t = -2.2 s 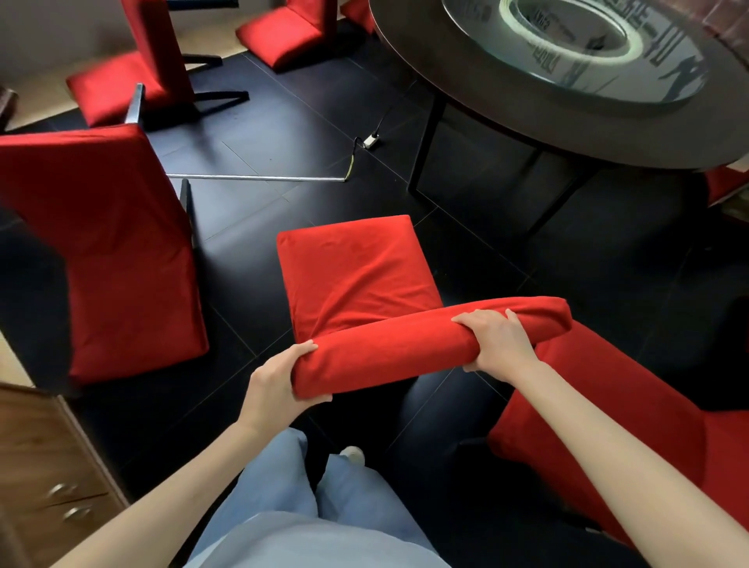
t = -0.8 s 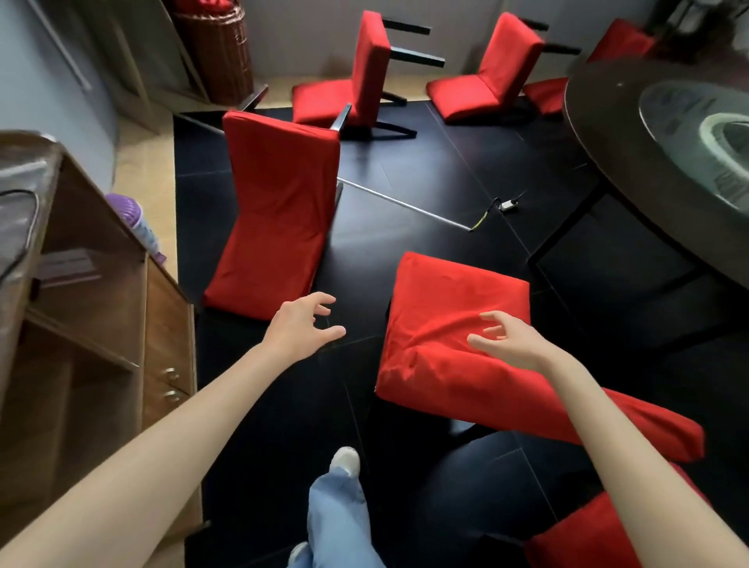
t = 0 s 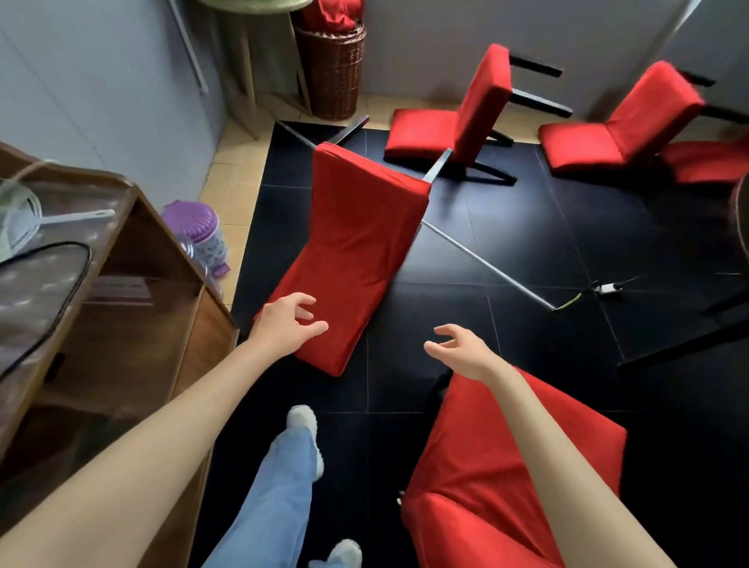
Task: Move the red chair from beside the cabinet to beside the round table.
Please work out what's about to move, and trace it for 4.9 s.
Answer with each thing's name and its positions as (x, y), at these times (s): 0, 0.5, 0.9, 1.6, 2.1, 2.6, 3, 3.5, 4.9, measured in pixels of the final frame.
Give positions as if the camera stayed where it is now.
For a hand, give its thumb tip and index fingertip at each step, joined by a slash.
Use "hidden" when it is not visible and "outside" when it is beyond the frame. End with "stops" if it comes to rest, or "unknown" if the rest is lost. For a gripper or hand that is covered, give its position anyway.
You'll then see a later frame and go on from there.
red covered chair: (349, 252) (349, 252) (349, 252) (349, 252) (349, 252) (349, 252) (347, 266) (344, 272) (361, 254)
left hand: (328, 322)/(315, 300) (335, 213)/(325, 200) (338, 185)/(324, 180) (333, 242)/(312, 242) (348, 307)/(329, 310) (360, 325)/(339, 335) (352, 330)/(340, 357) (347, 332)/(344, 364) (370, 327)/(379, 345)
right hand: (425, 342)/(432, 328) (392, 225)/(403, 223) (389, 185)/(393, 184) (372, 228)/(374, 228) (361, 280)/(363, 275) (367, 302)/(372, 288) (365, 304)/(380, 287) (362, 303)/(385, 288) (383, 292)/(402, 272)

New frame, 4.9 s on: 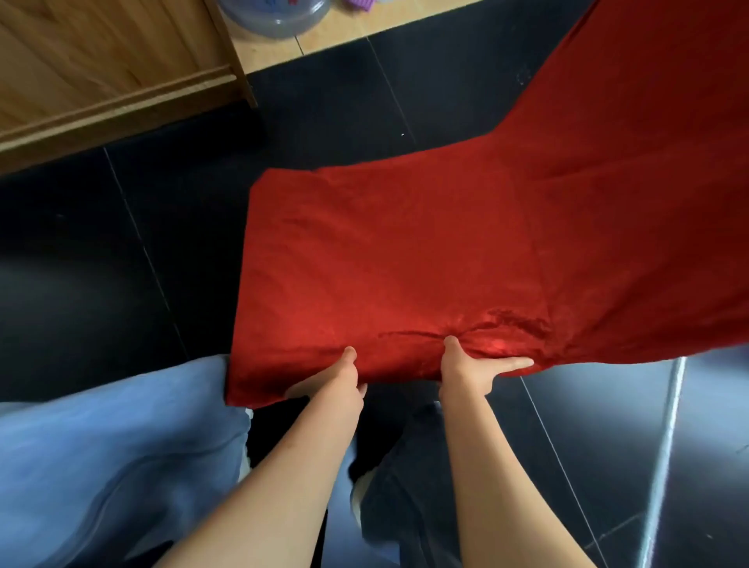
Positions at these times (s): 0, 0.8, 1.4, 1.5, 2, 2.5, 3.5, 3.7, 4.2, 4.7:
red covered chair: (527, 234) (522, 264) (508, 267) (512, 270) (523, 269) (559, 207) outside outside outside outside
left hand: (344, 345)/(316, 379) (302, 383)/(286, 417) (308, 377)/(254, 426) (325, 385)/(221, 426) (314, 386)/(210, 413) (296, 332)/(194, 346) (252, 291)/(141, 302) (207, 308)/(97, 321) (170, 234)/(63, 278) (170, 243)/(73, 297)
right hand: (449, 338)/(528, 366) (424, 371)/(515, 399) (424, 364)/(518, 394) (419, 362)/(515, 387) (409, 359)/(503, 358) (410, 302)/(502, 291) (379, 262)/(478, 253) (337, 273)/(441, 261) (309, 178)/(418, 167) (306, 185)/(410, 166)

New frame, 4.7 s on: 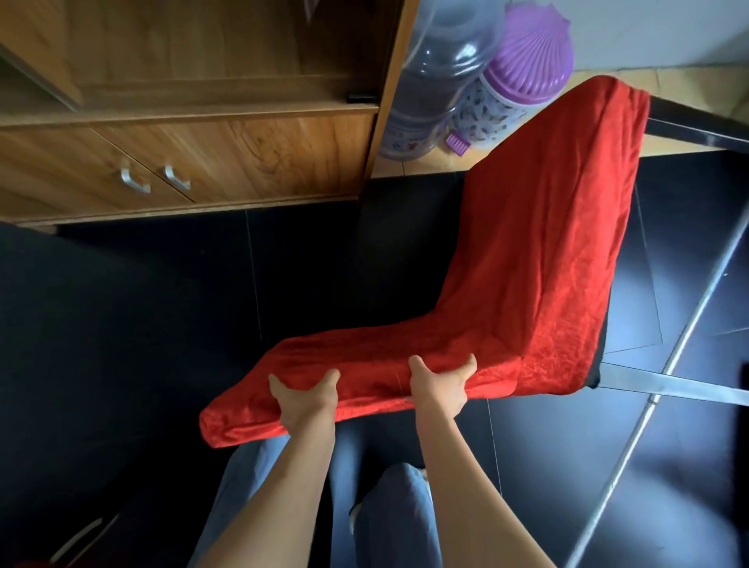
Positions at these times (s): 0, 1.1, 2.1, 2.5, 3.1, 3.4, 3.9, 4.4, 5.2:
red covered chair: (503, 305) (483, 312) (479, 317) (520, 309) outside outside outside hidden hidden
left hand: (336, 370)/(270, 377) (264, 430)/(246, 381) (261, 422)/(249, 393) (256, 419)/(233, 366) (409, 555)/(327, 417) outside/(469, 445) unknown
right hand: (415, 359)/(471, 357) (336, 409)/(340, 346) (341, 398)/(347, 352) (358, 393)/(367, 341) (513, 428)/(515, 362) outside outside unknown

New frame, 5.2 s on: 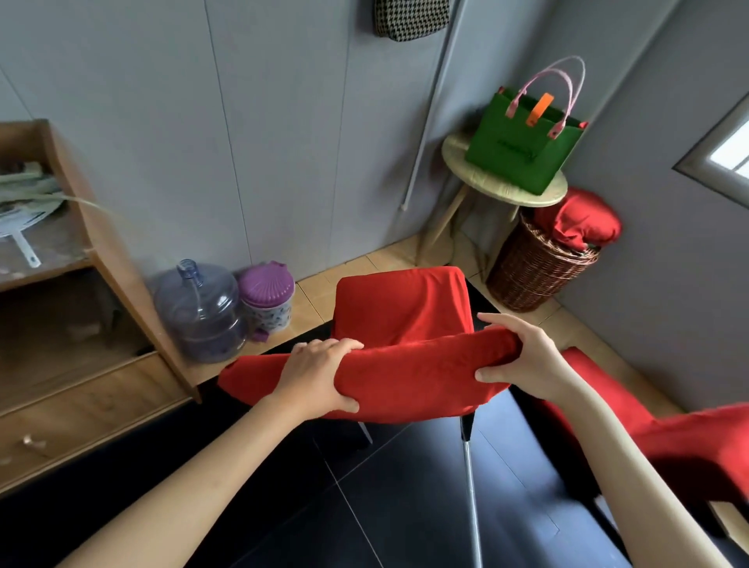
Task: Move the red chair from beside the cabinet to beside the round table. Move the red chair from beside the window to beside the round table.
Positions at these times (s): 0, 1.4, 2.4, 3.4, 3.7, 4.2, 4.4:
red covered chair: (398, 351) (365, 369) (371, 350) stops
left hand: (362, 404)/(359, 345) (311, 353)/(324, 317) (459, 392)/(488, 356) (614, 357)/(615, 337) (598, 339)/(594, 324) (623, 330)/(618, 317) (629, 333)/(624, 318)
right hand: (475, 380)/(475, 317) (408, 430)/(436, 408) (484, 503)/(578, 491) (669, 425)/(705, 424) (677, 388)/(699, 400) (682, 382)/(693, 401) (676, 376)/(689, 391)

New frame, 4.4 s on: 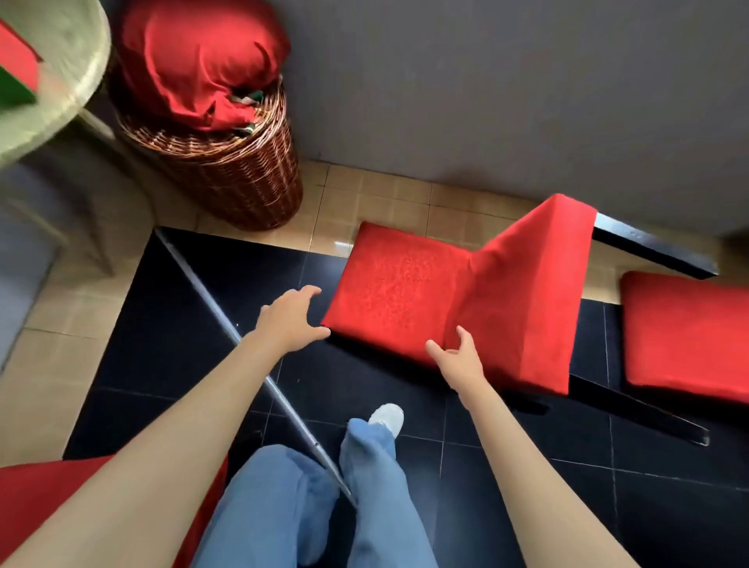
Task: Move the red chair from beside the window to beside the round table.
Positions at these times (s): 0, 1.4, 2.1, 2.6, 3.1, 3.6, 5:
red covered chair: (474, 299) (474, 299) (439, 309) (440, 311) (449, 295) (460, 285) (475, 246)
left hand: (329, 329)/(317, 287) (369, 324)/(333, 332) (371, 328)/(335, 334) (371, 324)/(353, 330) (375, 301)/(332, 313) (380, 290)/(333, 299) (378, 250)/(325, 257)
right hand: (424, 341)/(455, 326) (407, 340)/(421, 366) (404, 342)/(415, 351) (405, 337)/(409, 342) (419, 317)/(444, 348) (428, 302)/(459, 335) (425, 255)/(471, 270)

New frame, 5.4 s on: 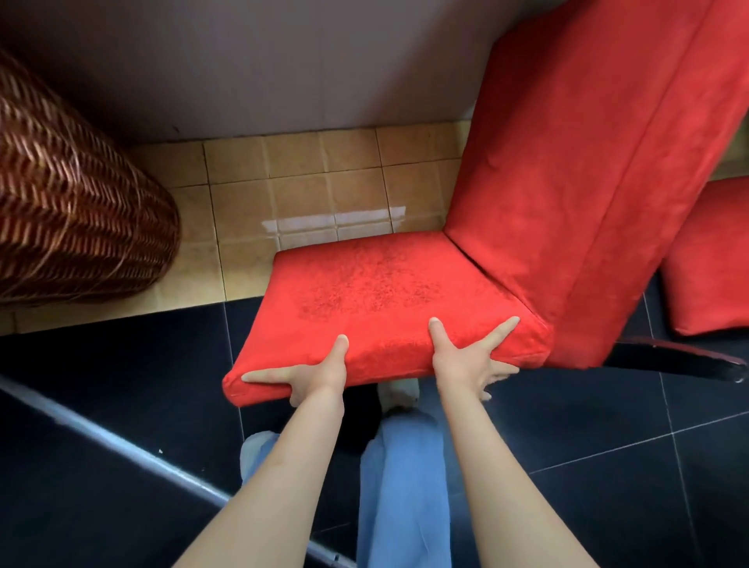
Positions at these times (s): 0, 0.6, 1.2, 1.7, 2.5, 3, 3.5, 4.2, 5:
red covered chair: (515, 252) (509, 248) (507, 249) (500, 257) (499, 264) (502, 259) (501, 273) (484, 332) (501, 312)
left hand: (342, 335)/(255, 381) (375, 370)/(323, 329) (381, 386)/(361, 306) (377, 385)/(360, 317) (375, 388)/(352, 325) (384, 379)/(355, 329) (362, 388)/(342, 331) (321, 419)/(314, 350) (333, 384)/(320, 316)
right hand: (429, 316)/(513, 316) (434, 319)/(473, 297) (459, 379)/(446, 296) (471, 383)/(464, 317) (459, 384)/(464, 311) (469, 383)/(469, 315) (458, 375)/(473, 327) (406, 432)/(439, 390) (402, 389)/(444, 350)

